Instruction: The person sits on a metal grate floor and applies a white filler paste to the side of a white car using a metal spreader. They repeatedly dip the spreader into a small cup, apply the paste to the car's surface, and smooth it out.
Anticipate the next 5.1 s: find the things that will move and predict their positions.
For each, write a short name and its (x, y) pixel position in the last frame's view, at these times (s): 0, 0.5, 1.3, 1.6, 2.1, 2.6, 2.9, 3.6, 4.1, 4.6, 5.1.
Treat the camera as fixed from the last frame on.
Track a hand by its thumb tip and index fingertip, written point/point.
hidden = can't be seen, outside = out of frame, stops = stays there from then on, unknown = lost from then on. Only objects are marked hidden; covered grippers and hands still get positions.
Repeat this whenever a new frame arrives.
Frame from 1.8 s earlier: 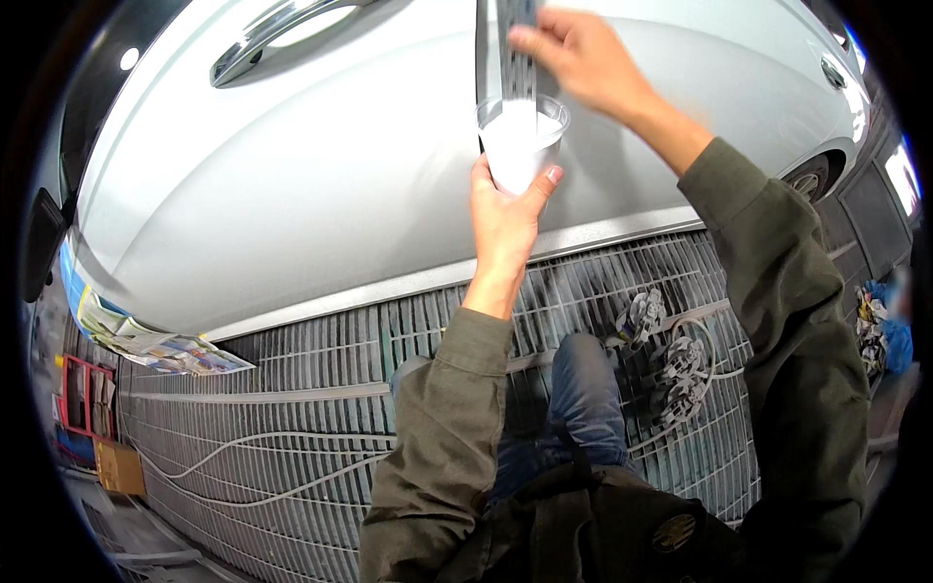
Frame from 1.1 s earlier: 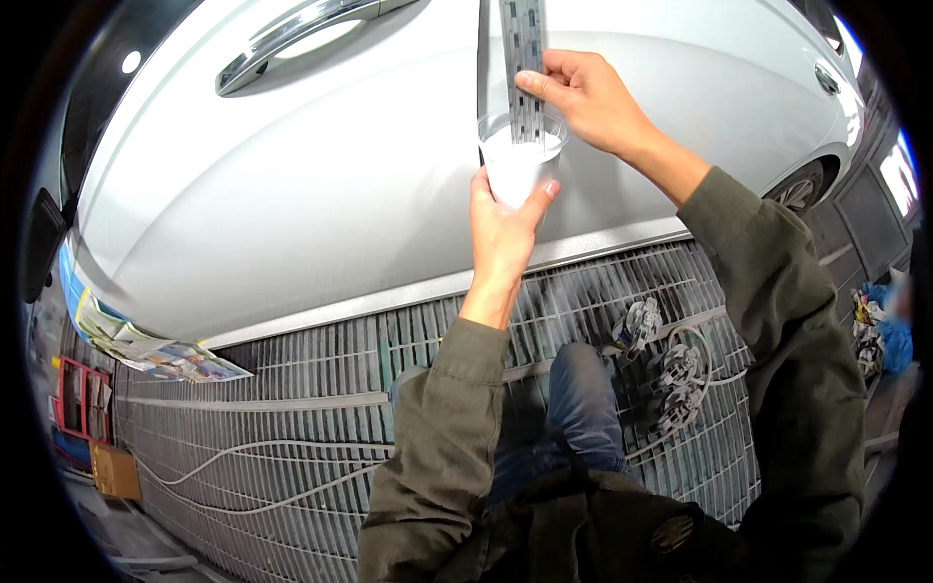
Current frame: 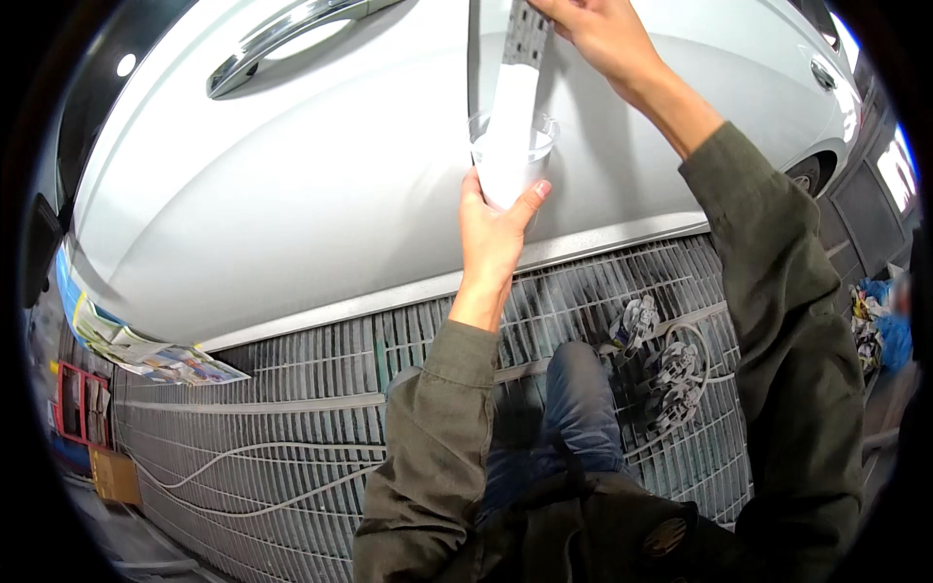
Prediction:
clear plastic cup of white paint: (512, 157) (506, 160) (497, 172) (497, 168) (538, 302) (503, 369) (503, 332) (518, 380) (502, 358) (533, 360) (503, 384)
metal mixing ruler: (525, 36) (502, 56) outside outside (558, 207) (493, 240) (526, 281) (585, 350) (553, 290) (543, 295) (531, 265)
left hand: (548, 188)/(502, 162) (547, 188)/(501, 161) (532, 191)/(500, 170) (533, 190)/(498, 167) (557, 346)/(544, 294) (519, 422)/(517, 342) (536, 359)/(497, 307) (536, 426)/(534, 349) (528, 391)/(498, 334) (549, 394)/(524, 336) (521, 430)/(509, 351)
right hand: outside/(526, 12) outside outside/(495, 14) (486, 9)/(498, 25) (507, 246)/(511, 271) (507, 155)/(495, 300) (547, 211)/(511, 308) (664, 313)/(575, 406) (599, 219)/(548, 323) (561, 237)/(536, 323) (576, 172)/(537, 311)

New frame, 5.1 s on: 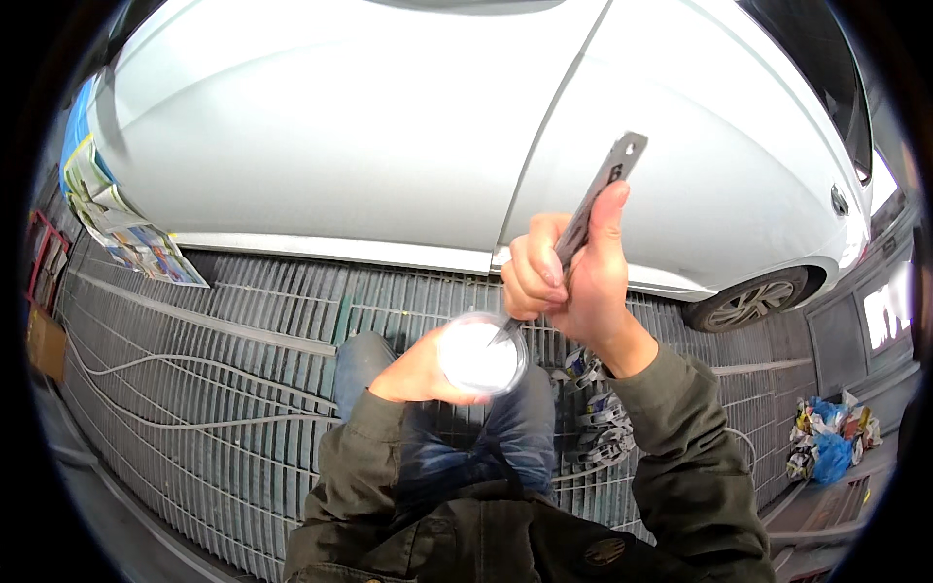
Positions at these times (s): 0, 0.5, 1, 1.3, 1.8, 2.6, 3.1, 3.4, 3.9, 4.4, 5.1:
clear plastic cup of white paint: (483, 356) (514, 333) (494, 387) (492, 322) (515, 363) (518, 335) (516, 396) (492, 326) (511, 336) (513, 339) (547, 224)
metal mixing ruler: (574, 236) (579, 245) (566, 257) (581, 251) (628, 286) (598, 262) (584, 274) (581, 267) (610, 279) (607, 285) (619, 139)
left hand: (486, 404)/(496, 328) (527, 348)/(495, 306) (478, 441)/(522, 374) (518, 356)/(488, 300) (519, 408)/(529, 346) (532, 349)/(495, 305) (496, 444)/(541, 375) (516, 360)/(493, 299) (529, 360)/(501, 307) (530, 367)/(505, 311) (567, 253)/(540, 199)
right hand: (634, 180)/(565, 276) (609, 197)/(571, 244) (624, 189)/(560, 308) (635, 202)/(568, 260) (684, 267)/(589, 352) (654, 216)/(600, 244) (660, 218)/(573, 335) (643, 225)/(569, 283) (677, 263)/(589, 304) (679, 252)/(604, 295) (585, 175)/(594, 184)

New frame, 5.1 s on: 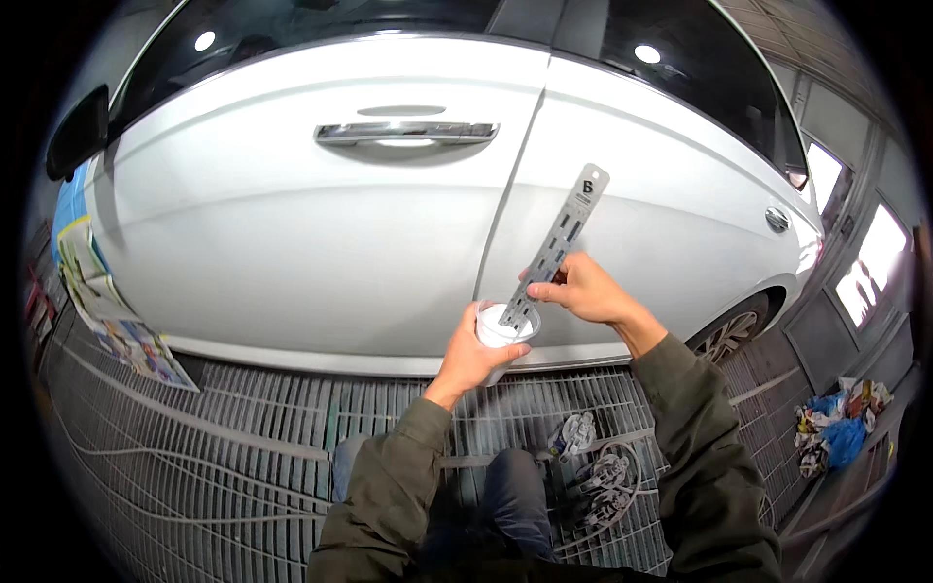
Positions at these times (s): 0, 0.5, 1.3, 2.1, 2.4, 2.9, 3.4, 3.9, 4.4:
clear plastic cup of white paint: (506, 328) (517, 275) (510, 285) (505, 281) (507, 277) (508, 274) (507, 276) (503, 279) (503, 287)
metal mixing ruler: (554, 248) (559, 177) (549, 184) (547, 144) (548, 143) (525, 186) (515, 210) (526, 164) (540, 161)
left hand: (525, 350)/(498, 306) (537, 298)/(509, 260) (532, 304)/(499, 265) (534, 297)/(496, 261) (536, 295)/(497, 259) (542, 291)/(498, 257) (541, 292)/(497, 257) (535, 295)/(496, 260) (532, 303)/(496, 269)
right hand: (529, 285)/(539, 290) (545, 201)/(558, 214) (536, 210)/(551, 227) (546, 135)/(547, 152) (548, 129)/(552, 149) (542, 131)/(540, 148) (541, 127)/(538, 144) (537, 135)/(529, 145) (538, 161)/(542, 178)

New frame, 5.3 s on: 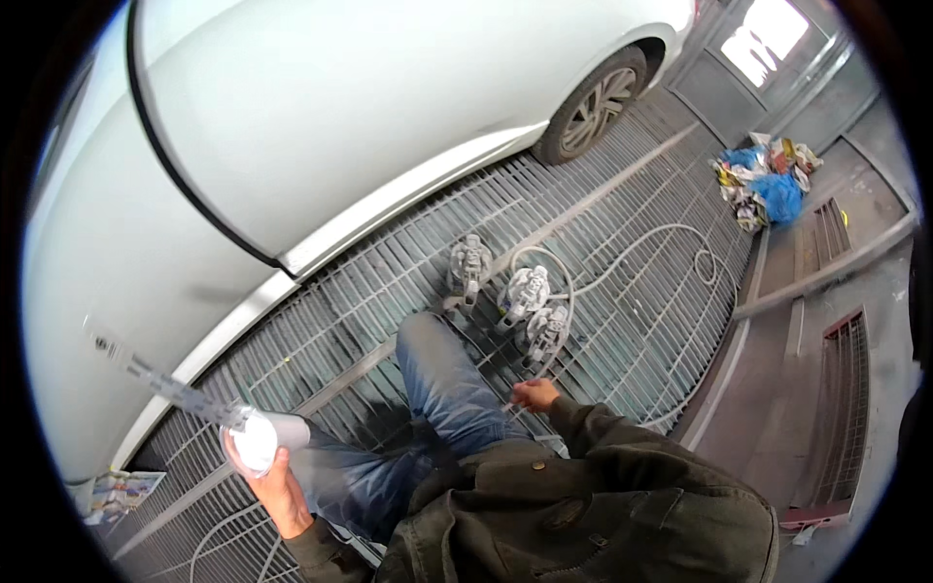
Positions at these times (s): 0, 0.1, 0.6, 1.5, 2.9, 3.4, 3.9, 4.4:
clear plastic cup of white paint: (264, 439) (260, 439) (270, 493) (345, 364) (342, 322) stops
metal mixing ruler: (172, 388) (158, 393) (167, 484) (277, 283) (266, 211) (266, 212) (264, 214) (259, 208)
paint can with gray pouring lid: (468, 267) (468, 267) (471, 260) (376, 325) (312, 301) (312, 300) (310, 304) (313, 294)
left hand: (282, 447)/(229, 417) (276, 450)/(227, 425) (293, 502)/(248, 485) (378, 387)/(320, 351) (380, 344)/(307, 309) stops
right hand: (516, 374)/(513, 384) (511, 383)/(510, 393) (474, 284)/(483, 297) (466, 294)/(502, 225) (309, 354)/(368, 176) (307, 367)/(374, 166) (333, 389)/(371, 164) (300, 359)/(355, 163)

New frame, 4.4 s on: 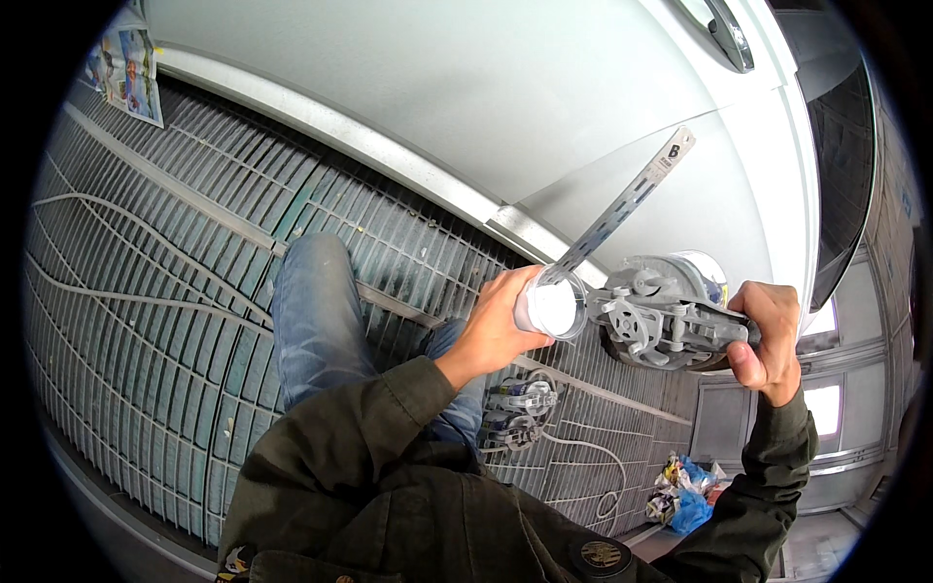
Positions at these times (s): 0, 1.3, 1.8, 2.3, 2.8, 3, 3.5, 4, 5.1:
clear plastic cup of white paint: (551, 305) (551, 304) (549, 306) (547, 308) (544, 313) (540, 316) (539, 321) (548, 322) (548, 322)
metal mixing ruler: (620, 210) (619, 208) (618, 208) (615, 207) (609, 213) (607, 213) (611, 221) (620, 228) (615, 229)
paint can with gray pouring lid: (663, 309) (664, 307) (663, 308) (663, 309) (666, 310) (667, 311) (682, 318) (672, 321) (680, 318)
left hand: (548, 343)/(544, 271) (549, 343)/(546, 272) (546, 345)/(543, 272) (546, 347)/(543, 276) (542, 355)/(537, 276) (542, 358)/(539, 282) (535, 364)/(539, 290) (540, 362)/(543, 291) (544, 361)/(545, 291)
right hand: (727, 350)/(746, 320) (714, 374)/(751, 321) unknown

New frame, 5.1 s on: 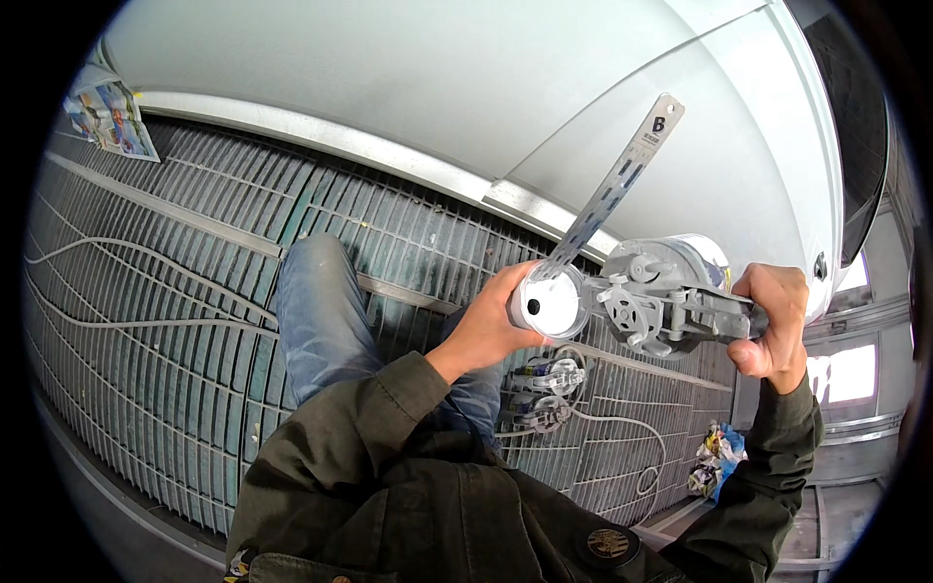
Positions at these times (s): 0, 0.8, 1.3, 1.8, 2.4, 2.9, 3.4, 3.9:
clear plastic cup of white paint: (548, 300) (445, 282) (400, 331) (442, 328) (482, 322) (474, 330) (480, 316) (476, 321)
metal mixing ruler: (611, 191) (460, 145) (371, 193) (436, 201) (628, 255) (604, 353) (614, 310) (607, 321)
paint can with gray pouring lid: (663, 294) (604, 319) (541, 320) (559, 317) (559, 317) (559, 317) hidden hidden
left hand: (547, 343)/(542, 268) (460, 325)/(441, 249) (430, 378)/(406, 303) (458, 365)/(448, 295) (485, 362)/(486, 293) (475, 364)/(471, 302) (483, 353)/(474, 288) (484, 353)/(473, 300)
right hand: (723, 359)/(751, 308) (630, 310)/(615, 323) (538, 332)/(525, 333) (562, 315)/(565, 310) (570, 293)/(570, 281) (540, 354)/(529, 328) (550, 327)/(546, 302) (548, 329)/(541, 309)

